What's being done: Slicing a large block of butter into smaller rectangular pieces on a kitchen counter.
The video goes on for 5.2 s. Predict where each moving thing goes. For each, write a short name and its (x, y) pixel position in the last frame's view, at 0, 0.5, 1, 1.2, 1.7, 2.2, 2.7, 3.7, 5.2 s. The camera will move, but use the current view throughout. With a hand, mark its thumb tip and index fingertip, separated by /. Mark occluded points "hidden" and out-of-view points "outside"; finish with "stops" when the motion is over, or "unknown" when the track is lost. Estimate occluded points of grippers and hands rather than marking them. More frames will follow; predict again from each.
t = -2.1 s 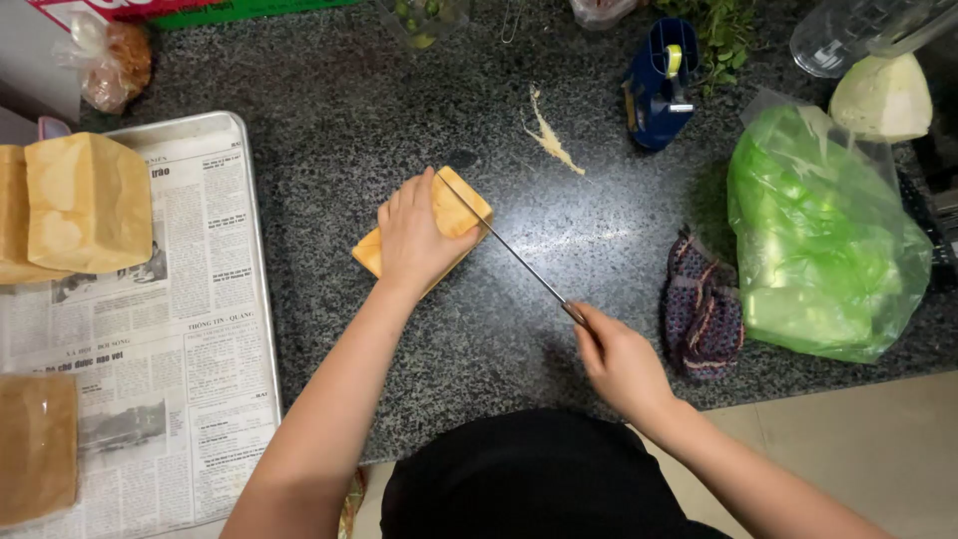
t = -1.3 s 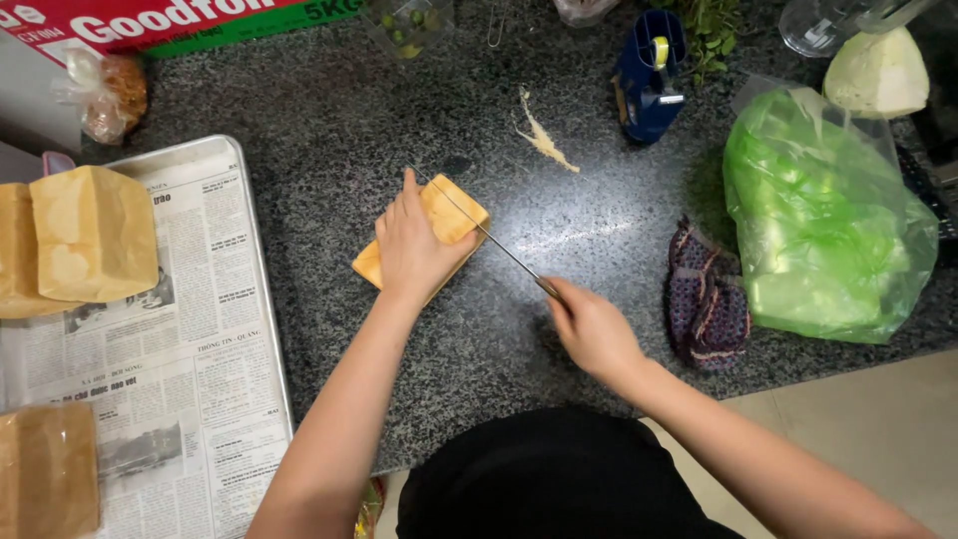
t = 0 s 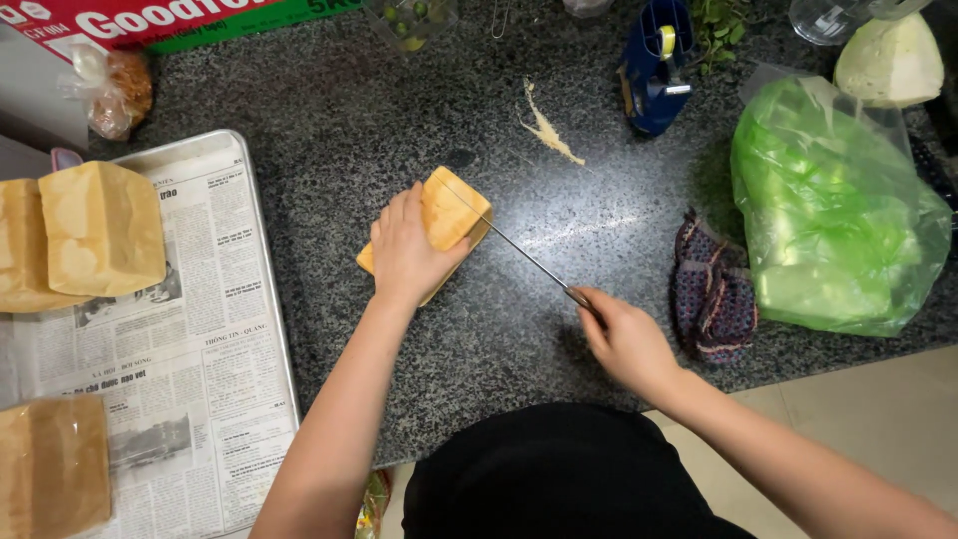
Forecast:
long knife with dark handle: (530, 259) (471, 209) (514, 245) (465, 207) (527, 258) (460, 201) (531, 259) (523, 253) (512, 247)
right hand: (580, 312)/(576, 292) (516, 259)/(516, 244) (564, 297)/(561, 278) (514, 256)/(513, 242) (577, 311)/(573, 291) (504, 244)/(505, 238) (584, 312)/(579, 292) (571, 301)/(566, 282) (557, 294)/(552, 277)

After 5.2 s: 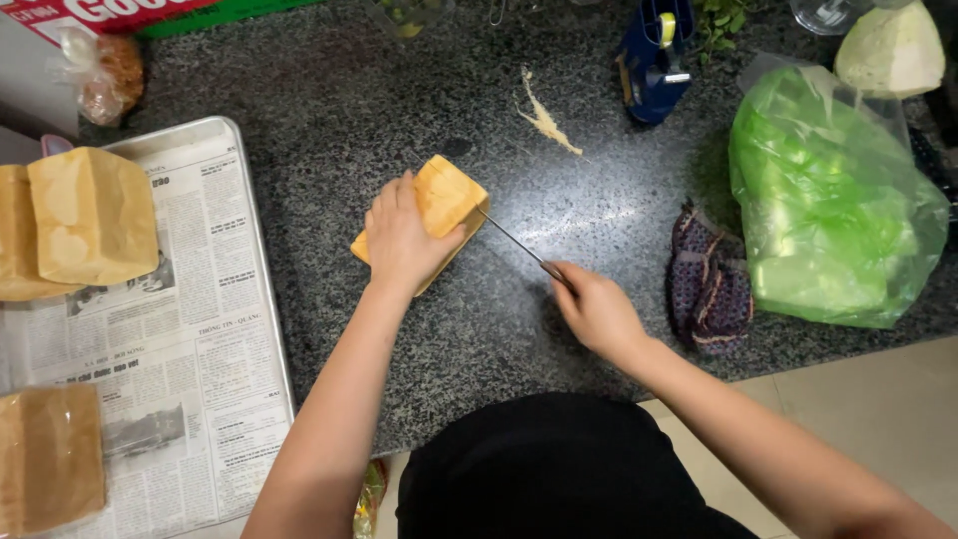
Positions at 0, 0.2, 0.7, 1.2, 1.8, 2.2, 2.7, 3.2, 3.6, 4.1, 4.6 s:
long knife with dark handle: (509, 237) (533, 254) (459, 193) (525, 247) (497, 225) (503, 229) (497, 227) (482, 213) (506, 234) (469, 205) (524, 252)
right hand: (553, 284)/(549, 267) (585, 307)/(578, 286) (504, 242)/(504, 229) (575, 299)/(570, 279) (544, 276)/(539, 257) (548, 278)/(541, 257) (543, 277)/(535, 257) (529, 260)/(522, 241) (552, 284)/(546, 265) (512, 252)/(507, 231) (572, 306)/(568, 283)

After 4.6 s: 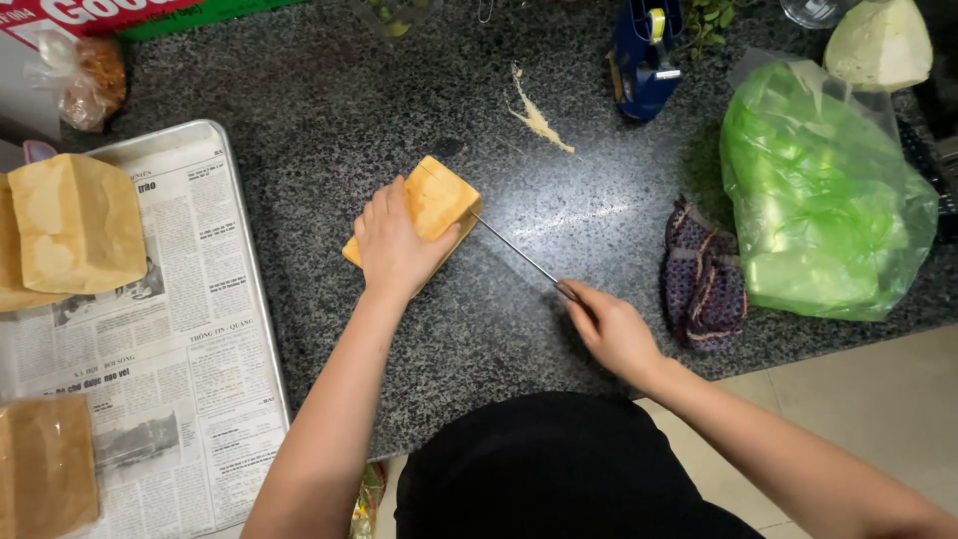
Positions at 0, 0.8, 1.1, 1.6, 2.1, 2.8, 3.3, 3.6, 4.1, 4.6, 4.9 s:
long knife with dark handle: (519, 253) (508, 242) (506, 239) (477, 219) (486, 225) (516, 250) (449, 198) (503, 240) (455, 203) (511, 245) (470, 213)
right hand: (569, 307)/(564, 284) (556, 291)/(550, 267) (555, 288)/(547, 265) (522, 265)/(516, 245) (531, 270)/(525, 251) (565, 301)/(560, 277) (493, 242)/(488, 221) (546, 286)/(541, 265) (499, 246)/(493, 228) (561, 295)/(554, 272) (513, 257)/(506, 239)

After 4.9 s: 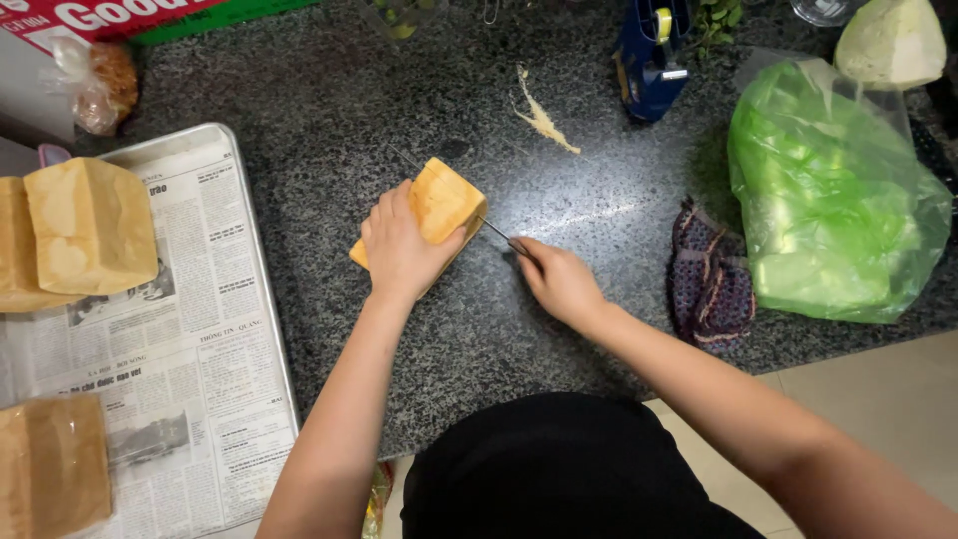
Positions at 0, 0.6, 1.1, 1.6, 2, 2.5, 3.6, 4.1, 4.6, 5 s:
long knife with dark handle: (477, 214) (514, 245) (463, 207) (522, 252) (464, 206) (524, 257) (484, 227) (515, 251) (470, 217) (516, 251)
right hand: (520, 259)/(514, 241) (562, 295)/(556, 272) (505, 250)/(501, 231) (569, 301)/(563, 278) (505, 248)/(501, 229) (570, 307)/(566, 282) (523, 269)/(517, 249) (557, 296)/(552, 276) (508, 255)/(503, 238) (557, 297)/(552, 275)

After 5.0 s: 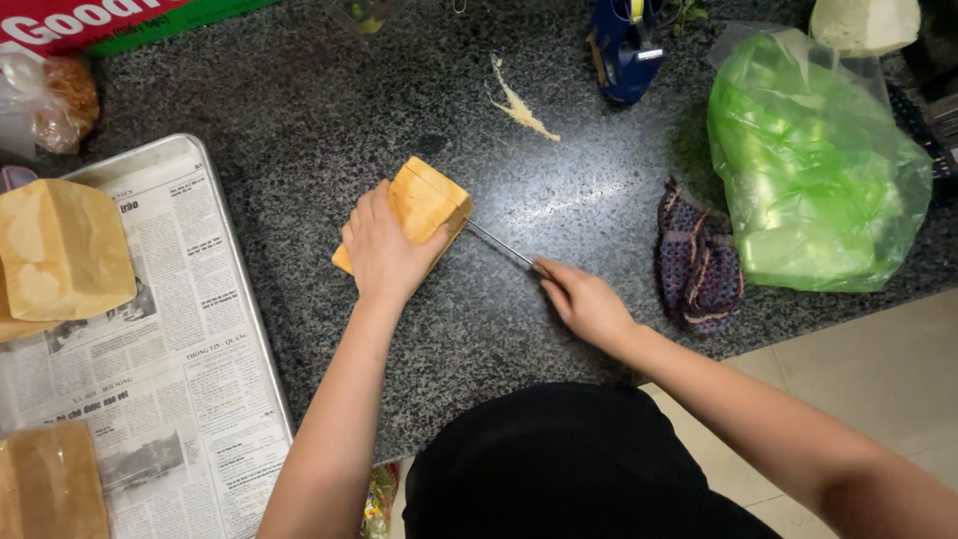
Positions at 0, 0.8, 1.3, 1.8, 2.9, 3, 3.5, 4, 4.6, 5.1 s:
long knife with dark handle: (498, 243) (482, 232) (453, 214) (493, 239) (500, 202) (496, 208) (453, 217) (484, 238) (464, 223) (424, 198)
right hand: (543, 286)/(537, 263) (530, 275)/(516, 255) (504, 257)/(487, 237) (548, 284)/(531, 262) (552, 263)/(540, 234) (547, 260)/(534, 234) (520, 276)/(502, 246) (552, 299)/(530, 267) (522, 276)/(503, 246) (484, 247)/(464, 218)

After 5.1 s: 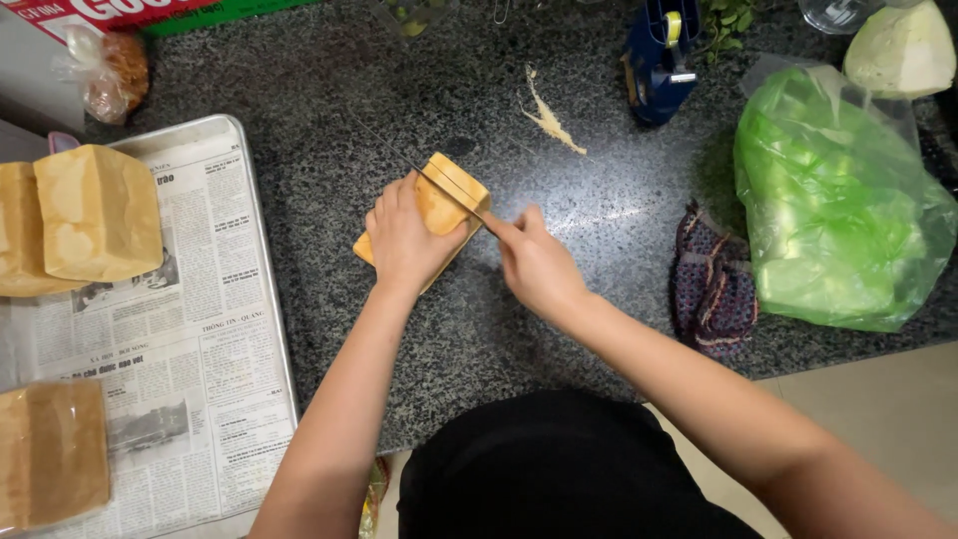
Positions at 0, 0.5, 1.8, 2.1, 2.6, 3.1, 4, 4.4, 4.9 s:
long knife with dark handle: (449, 195) (520, 250) (453, 200) (465, 208) (483, 221) (503, 239) (511, 241) (482, 221) (517, 247)
left hand: (466, 225)/(412, 171) (466, 227)/(413, 170) (464, 228)/(411, 173) (464, 228)/(410, 172) (462, 228)/(436, 174) (462, 229)/(436, 177) (455, 239)/(402, 179) stops
right hand: (503, 248)/(486, 217) (582, 312)/(561, 277) (508, 251)/(491, 226) (517, 262)/(502, 232) (534, 274)/(521, 247) (554, 293)/(539, 264) (566, 292)/(551, 264) (535, 270)/(519, 244) (571, 297)/(556, 270)

